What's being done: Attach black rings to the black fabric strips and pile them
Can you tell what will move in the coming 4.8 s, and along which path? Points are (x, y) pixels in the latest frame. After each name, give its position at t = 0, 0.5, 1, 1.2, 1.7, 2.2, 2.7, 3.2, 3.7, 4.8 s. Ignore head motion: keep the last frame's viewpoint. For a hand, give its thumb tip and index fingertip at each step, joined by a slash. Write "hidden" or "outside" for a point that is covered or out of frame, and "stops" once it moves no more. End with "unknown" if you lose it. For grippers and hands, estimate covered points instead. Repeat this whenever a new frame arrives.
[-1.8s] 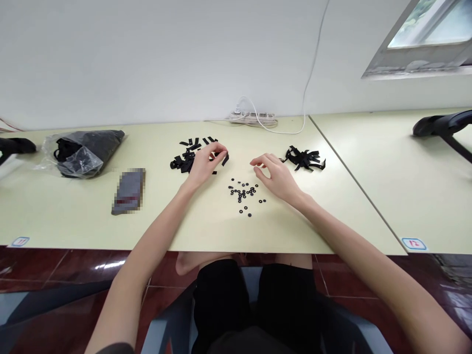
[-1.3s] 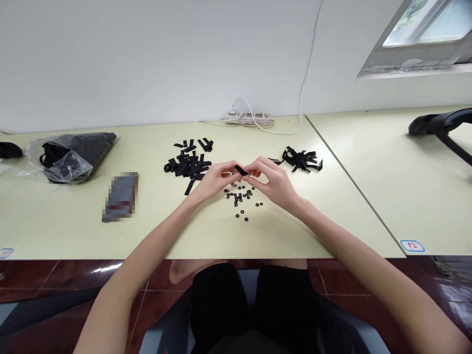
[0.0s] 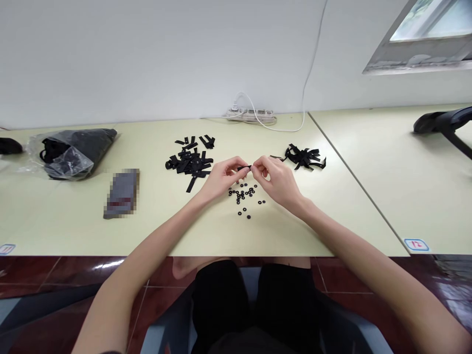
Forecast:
black fabric strip: (247, 168) (249, 173) (244, 164) (242, 165) (243, 174) (242, 178) (242, 182) (246, 183) (245, 185) hidden
left hand: (251, 170)/(247, 172) (255, 176)/(251, 180) (247, 166)/(241, 170) (245, 165)/(240, 169) (246, 170)/(237, 181) (245, 174)/(235, 182) (245, 177)/(239, 185) (244, 170)/(238, 179) (246, 171)/(239, 180) (206, 162)/(208, 160)
right hand: (252, 168)/(256, 174) (254, 175)/(258, 181) (251, 175)/(260, 187) (245, 182)/(251, 188) (248, 178)/(247, 181) (249, 181)/(245, 185) (248, 186)/(247, 189) (248, 187)/(241, 184) (247, 184)/(243, 188) (299, 143)/(297, 136)

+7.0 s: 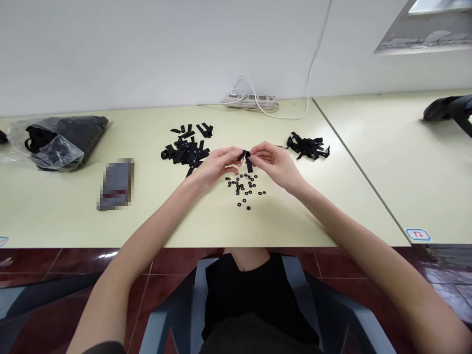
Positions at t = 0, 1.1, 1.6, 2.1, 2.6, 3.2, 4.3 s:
black fabric strip: (246, 158) (247, 161) (249, 159) (245, 165) (249, 166) (249, 168) (243, 152)
left hand: (246, 149)/(241, 161) (254, 160)/(249, 156) (253, 160)/(251, 163) (254, 161)/(249, 166) (255, 165)/(251, 170) (254, 168)/(250, 173) (242, 154)/(239, 158)
right hand: (245, 158)/(250, 157) (253, 152)/(251, 154) (256, 152)/(254, 152) (250, 160)/(253, 165) (251, 165)/(257, 170) (253, 169)/(255, 175) (243, 177)/(241, 184)

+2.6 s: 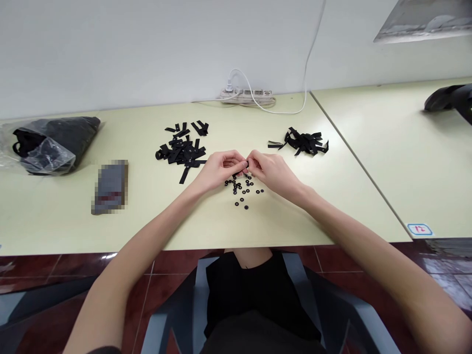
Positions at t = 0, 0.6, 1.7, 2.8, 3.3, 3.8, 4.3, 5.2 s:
black fabric strip: (246, 164) (247, 166) (239, 151) (239, 172) (246, 161) (292, 135) hidden hidden
small black ring: hidden hidden (236, 178) (240, 173) (243, 161) hidden hidden hidden
left hand: (252, 164)/(248, 169) (251, 166)/(248, 172) (238, 152)/(236, 156) (241, 170)/(242, 171) (239, 162)/(239, 164) (205, 150)/(208, 147) (201, 149)/(203, 151) (244, 154)/(241, 150)
right hand: (248, 163)/(254, 169) (251, 168)/(253, 174) (241, 176)/(239, 183) (243, 173)/(242, 179) (248, 163)/(248, 165) (291, 118)/(299, 126) (316, 120)/(311, 121) (240, 158)/(242, 160)

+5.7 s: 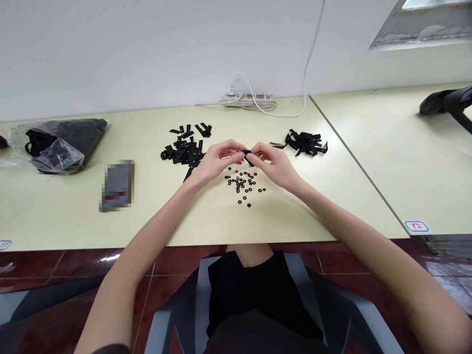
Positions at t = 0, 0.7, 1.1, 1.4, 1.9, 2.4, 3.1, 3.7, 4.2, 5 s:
black fabric strip: (248, 156) (247, 159) (248, 153) (247, 158) (248, 164) (239, 153) (241, 166) (237, 172) (246, 161) hidden
left hand: (247, 155)/(246, 154) (246, 157)/(242, 155) (254, 155)/(246, 157) (251, 155)/(246, 160) (254, 161)/(247, 165) (244, 153)/(238, 156) (245, 164)/(240, 171) (241, 164)/(239, 168) (234, 152)/(233, 158) (205, 155)/(202, 158)
right hand: (244, 154)/(249, 161) (246, 157)/(249, 155) (249, 153)/(252, 152) (246, 153)/(252, 157) (249, 159)/(254, 164) (245, 167)/(250, 173) (248, 162)/(242, 166) (244, 172)/(242, 176) (255, 153)/(248, 157) (282, 136)/(269, 137)

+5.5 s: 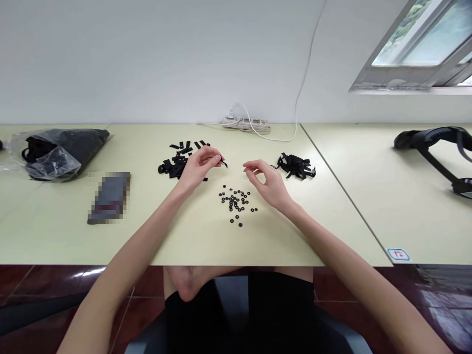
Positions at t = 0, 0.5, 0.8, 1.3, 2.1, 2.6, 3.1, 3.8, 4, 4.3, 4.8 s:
black fabric strip: (223, 162) (241, 173) (240, 175) (243, 177) (245, 174) (246, 171) (244, 171) (243, 184) (244, 184) (245, 186) (236, 170)
left hand: (225, 157)/(220, 158) (242, 173)/(235, 171) (240, 176)/(234, 170) (245, 180)/(236, 177) (248, 181)/(245, 181) (248, 178)/(244, 182) (247, 176)/(239, 183) (248, 187)/(242, 194) (250, 188)/(242, 195) (251, 189)/(244, 196) (239, 174)/(233, 179)
right hand: (248, 173)/(243, 170) (243, 176)/(242, 176) (246, 176)/(242, 175) (242, 181)/(242, 179) (244, 171)/(248, 180) (246, 170)/(252, 169) (249, 172)/(254, 178) (247, 187)/(252, 195) (248, 189)/(255, 194) (250, 191)/(257, 196) (249, 192)/(258, 199)

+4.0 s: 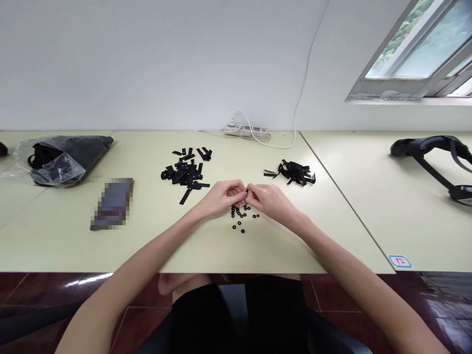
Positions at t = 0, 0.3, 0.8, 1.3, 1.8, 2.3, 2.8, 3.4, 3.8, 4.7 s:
black fabric strip: (246, 190) (247, 192) (239, 177) (245, 187) (232, 192) (235, 194) (232, 183) (237, 185) hidden hidden
small black ring: hidden hidden (246, 198) (242, 187) (236, 197) (237, 196) (235, 185) (238, 187) hidden hidden
left hand: (252, 194)/(245, 201) (254, 195)/(246, 202) (241, 180)/(235, 185) (246, 189)/(237, 197) (239, 195)/(239, 192) (239, 193)/(238, 193) (239, 181)/(237, 181) (245, 184)/(240, 186) (197, 166)/(200, 164) (215, 162)/(213, 163)
right hand: (249, 195)/(257, 200) (252, 197)/(259, 202) (251, 198)/(260, 205) (245, 188)/(240, 188) (240, 201)/(236, 205) (243, 197)/(237, 200) (243, 189)/(240, 194) (243, 192)/(240, 194) (293, 160)/(294, 157) (263, 174)/(257, 171)

